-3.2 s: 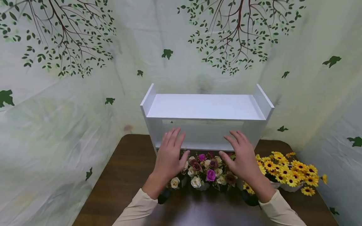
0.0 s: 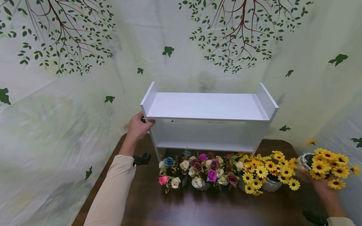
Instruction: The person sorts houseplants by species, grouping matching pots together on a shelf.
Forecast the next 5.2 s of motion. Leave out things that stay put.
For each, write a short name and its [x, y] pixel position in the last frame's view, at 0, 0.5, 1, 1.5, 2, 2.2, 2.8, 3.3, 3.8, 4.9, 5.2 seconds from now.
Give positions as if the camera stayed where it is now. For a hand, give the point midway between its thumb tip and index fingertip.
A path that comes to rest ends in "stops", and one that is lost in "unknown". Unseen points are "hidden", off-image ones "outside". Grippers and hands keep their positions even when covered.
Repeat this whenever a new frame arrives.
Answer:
golden sunflowers in white pot: hidden hidden hidden [317, 60] [279, 63] [270, 70] [259, 78] [253, 83] [254, 87] stops

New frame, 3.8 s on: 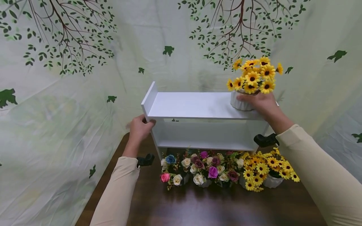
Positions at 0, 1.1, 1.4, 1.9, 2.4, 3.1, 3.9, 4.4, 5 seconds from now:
leafy sunflowers in white pot: [277, 169] [277, 169] [277, 169] [277, 169] [277, 166] [284, 165] [321, 137] [299, 93] [258, 44]
right hand: [237, 90] [289, 109] [312, 140] unknown

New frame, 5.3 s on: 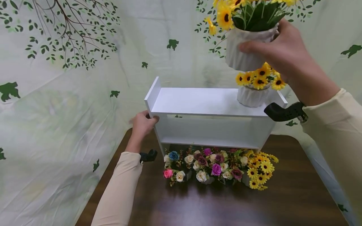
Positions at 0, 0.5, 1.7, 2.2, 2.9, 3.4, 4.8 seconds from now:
leafy sunflowers in white pot: [252, 23] [220, 34] [212, 73] [216, 74] stops
right hand: [245, 36] [213, 48] [207, 82] [214, 82] [226, 134] [288, 169] unknown

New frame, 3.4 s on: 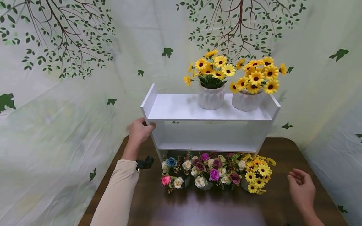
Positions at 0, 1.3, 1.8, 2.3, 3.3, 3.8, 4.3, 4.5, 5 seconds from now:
yellow sunflowers in white pot: [257, 174] hidden [276, 166] [235, 133] [170, 81] [159, 82] stops

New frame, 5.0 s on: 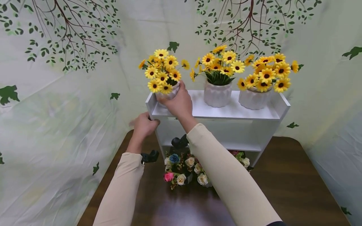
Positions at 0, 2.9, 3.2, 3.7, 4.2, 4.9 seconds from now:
potted mauve and cream roses: [240, 160] [234, 169] [238, 170] [259, 172] [238, 157] [209, 135]
right hand: [164, 89] [226, 175] [233, 178] [257, 184] unknown

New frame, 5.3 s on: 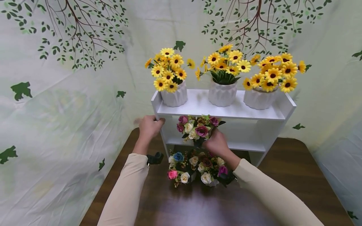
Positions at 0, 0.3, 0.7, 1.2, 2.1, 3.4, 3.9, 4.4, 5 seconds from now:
potted mauve and cream roses: [198, 131] [190, 129] [188, 127] [180, 125] stops
potted magenta and cream roses: [213, 169] [213, 169] [213, 169] [213, 169] [213, 169] [213, 169] [215, 167] [217, 166] [229, 161]
right hand: [203, 140] [194, 133] [192, 126] [180, 124] [180, 125] [215, 178] [204, 174] [205, 173] [216, 169]

